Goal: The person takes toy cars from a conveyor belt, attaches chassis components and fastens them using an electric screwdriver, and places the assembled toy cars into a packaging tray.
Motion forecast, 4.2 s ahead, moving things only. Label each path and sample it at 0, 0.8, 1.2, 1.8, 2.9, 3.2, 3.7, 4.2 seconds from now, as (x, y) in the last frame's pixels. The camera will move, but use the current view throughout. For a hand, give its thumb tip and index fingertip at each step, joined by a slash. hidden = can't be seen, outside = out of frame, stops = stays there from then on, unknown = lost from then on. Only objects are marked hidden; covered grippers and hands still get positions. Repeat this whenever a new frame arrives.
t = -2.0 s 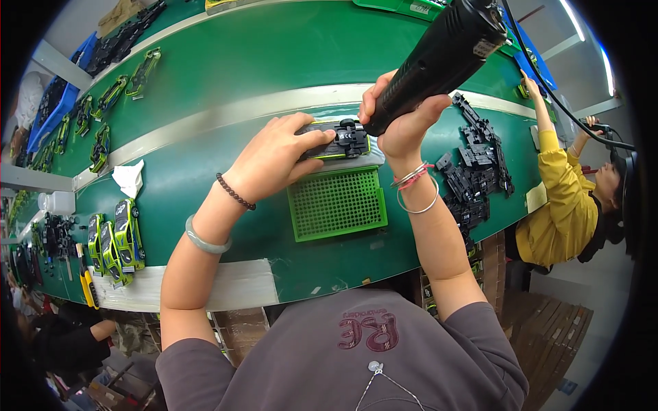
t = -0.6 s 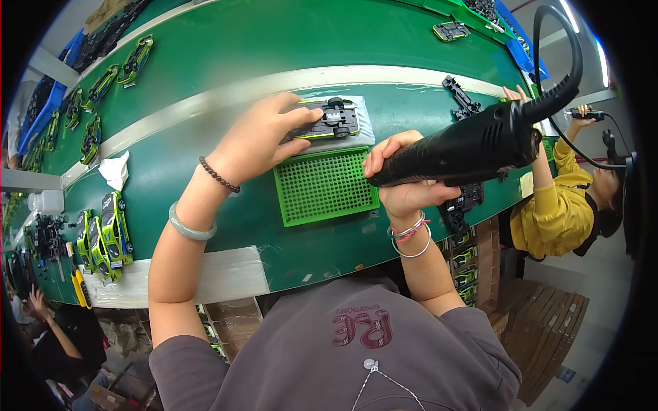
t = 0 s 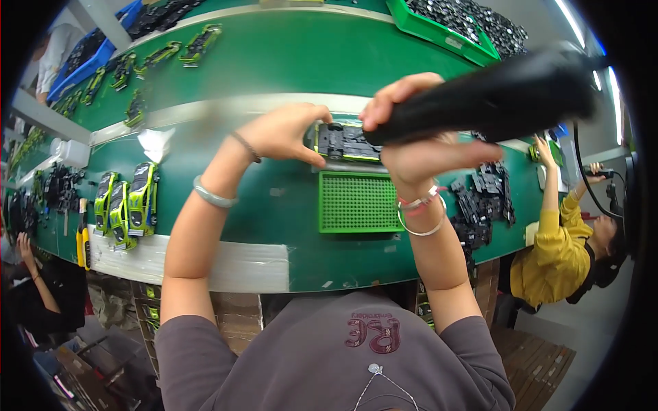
black electric screwdriver: (483, 101) (368, 49) (359, 54) (474, 180) (469, 161) (467, 152) (469, 154) (479, 158)
lime green toy car: (347, 143) (341, 146) (357, 146) (238, 74) (306, 68) (131, 152) (226, 392) (251, 389)
left hand: (320, 162)/(327, 122) (320, 165)/(320, 132) (321, 164)/(323, 129) (255, 69)/(256, 44) (295, 77)/(299, 55) (136, 180)/(115, 161) (224, 389)/(216, 394) (242, 390)/(239, 399)
right hand: (505, 176)/(401, 93) (384, 94)/(321, 94) (378, 95)/(317, 94) (479, 214)/(438, 174) (471, 198)/(431, 174) (473, 179)/(437, 156) (483, 174)/(445, 142) (491, 174)/(451, 145)

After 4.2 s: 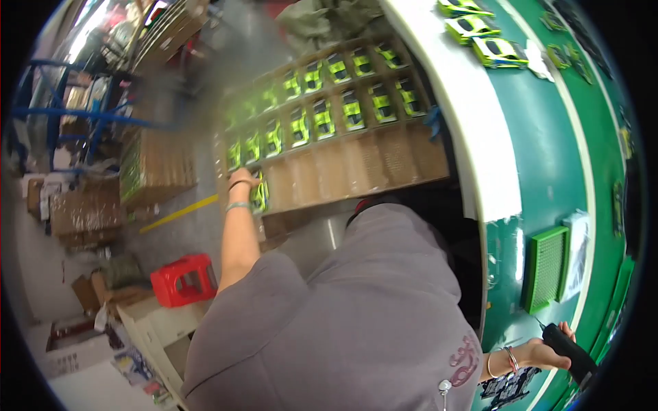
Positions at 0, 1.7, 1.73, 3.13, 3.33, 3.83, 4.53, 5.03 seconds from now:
black electric screwdriver: (569, 352) (551, 358) (552, 357) (556, 356) (556, 354) (558, 353) (560, 351) (567, 311)
lime green toy car: (619, 209) (587, 250) (583, 254) (573, 256) (575, 257) (573, 256) (576, 259) (574, 253)
black toy car chassis plate: hidden (589, 251) (584, 255) (573, 257) (574, 259) (573, 258) (576, 260) (575, 254)
left hand: (256, 183)/(241, 182) (587, 241)/(598, 245) (580, 244)/(592, 249) (563, 249)/(574, 267) (562, 252)/(575, 269) (562, 250)/(576, 267) (565, 258)/(576, 267) (567, 246)/(581, 250)
right hand: (565, 364)/(569, 328) (544, 370)/(558, 323) (544, 369)/(558, 324) (547, 370)/(554, 320) (548, 370)/(553, 320) (551, 368)/(552, 322) (551, 368)/(557, 320) (554, 313)/(563, 328)

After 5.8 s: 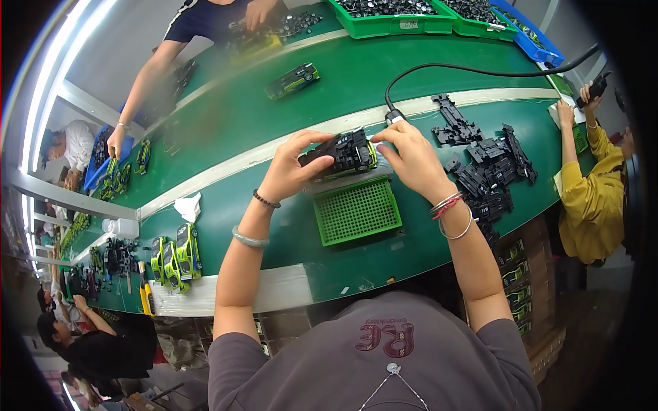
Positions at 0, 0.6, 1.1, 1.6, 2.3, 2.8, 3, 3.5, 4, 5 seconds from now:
lime green toy car: (343, 162) (336, 162) (330, 164) (326, 165) (329, 164) (342, 161) (346, 160) (346, 159) stops
black toy car chassis plate: (337, 152) (321, 125) (305, 118) (299, 122) (308, 139) (338, 152) (344, 154) (347, 156) stops
left hand: (331, 160)/(330, 138) (311, 142)/(311, 126) (296, 136)/(295, 121) (294, 138)/(291, 120) (307, 152)/(303, 134) (331, 160)/(332, 142) (337, 164)/(341, 145) (340, 171)/(344, 154) (341, 175)/(347, 157) (341, 179)/(350, 154)
right hand: (382, 147)/(379, 139) (370, 170)/(368, 160) (342, 177)/(340, 159) (326, 181)/(310, 149) (336, 179)/(343, 164) (412, 139)/(408, 132) (408, 140)/(403, 132) (387, 144)/(383, 136) (377, 165)/(368, 153) (368, 168)/(369, 157)

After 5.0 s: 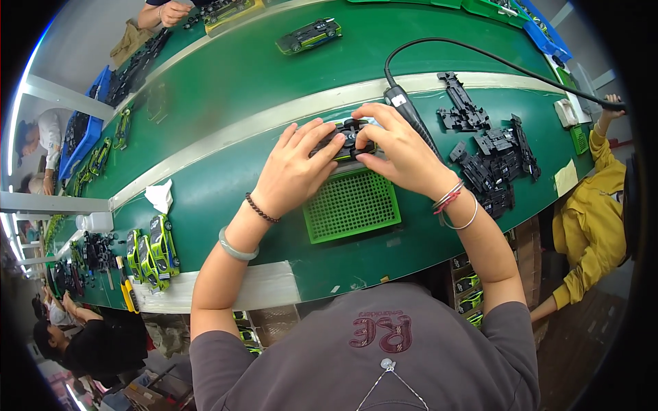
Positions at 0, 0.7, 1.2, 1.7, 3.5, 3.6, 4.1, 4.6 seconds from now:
black electric screwdriver: (415, 125) (415, 125) (415, 125) (415, 132) (508, 168) (506, 153) (448, 132) (430, 119)
lime green toy car: (344, 142) (342, 143) (328, 144) (340, 143) stops
black toy car chassis plate: (344, 140) (342, 141) (328, 142) (340, 140) stops
left hand: (331, 164)/(343, 136) (329, 165)/(344, 137) (314, 175)/(313, 152) (342, 159)/(344, 137) (340, 163)/(341, 139) (337, 164)/(341, 140) (334, 162)/(345, 138) unknown
right hand: (364, 153)/(366, 142) (357, 162)/(355, 138) (352, 166)/(359, 141) (418, 162)/(437, 131) (500, 228)/(451, 144) (513, 226)/(441, 134) (460, 188)/(393, 130) (425, 185)/(375, 131)

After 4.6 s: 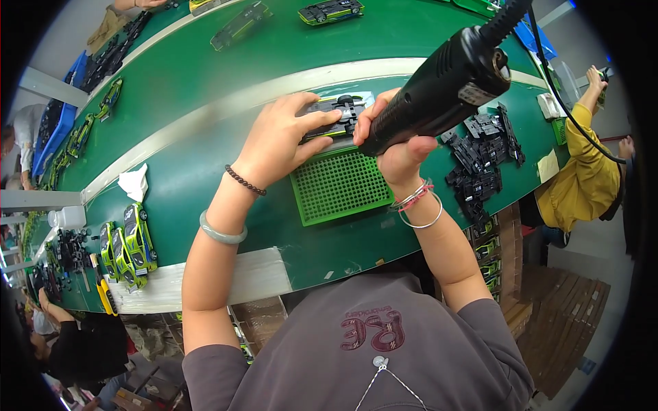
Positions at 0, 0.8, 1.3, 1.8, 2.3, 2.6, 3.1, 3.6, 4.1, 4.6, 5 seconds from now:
black electric screwdriver: (437, 92) (458, 48) (424, 33) (490, 72) (456, 110) (452, 110) (478, 104) (319, 17) (268, 32) (424, 21) (466, 123)
lime green toy car: (333, 120) (334, 121) (332, 122) (333, 120) (332, 119) (330, 119) (319, 121) (311, 125) (313, 127) (302, 113) (165, 103)
black toy car chassis plate: (333, 118) (334, 118) (332, 120) (333, 118) (331, 117) (330, 117) (319, 120) (309, 126) (311, 128) (302, 111) hidden
right hand: (436, 155)/(373, 105) (479, 97)/(395, 54) (438, 54)/(370, 67) (502, 128)/(398, 69) (474, 167)/(391, 112) (461, 165)/(385, 113) (498, 166)/(395, 96) (340, 59)/(269, 67) (269, 59)/(252, 90) (455, 75)/(330, 44) (479, 158)/(426, 128)

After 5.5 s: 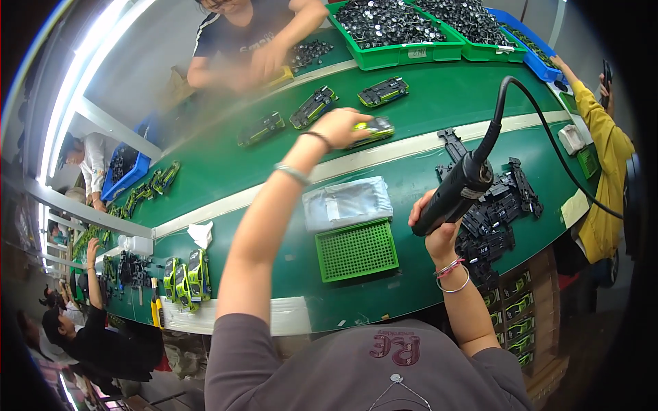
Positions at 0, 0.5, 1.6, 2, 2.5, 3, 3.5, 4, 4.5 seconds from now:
black electric screwdriver: (452, 193) (450, 192) (444, 168) (454, 193) (456, 203) (460, 197) (473, 197) (441, 195) (435, 199)
lime green toy car: (368, 130) (217, 187) outside hidden hidden hidden hidden hidden hidden
lime green toy car: (314, 107) (314, 107) (314, 107) (314, 107) (332, 101) (337, 142) (346, 203) stops
left hand: (368, 134)/(367, 119) (213, 199)/(212, 187) outside (204, 341)/(209, 346) (333, 118)/(327, 105) (327, 161)/(327, 137) (335, 220)/(344, 194) stops
right hand: (452, 228)/(422, 204) (447, 224)/(425, 199) (456, 190)/(430, 170) (455, 221)/(426, 190) (466, 242)/(427, 206) (462, 239)/(425, 204) (477, 243)/(425, 204) (459, 244)/(393, 210) (440, 248)/(386, 214)

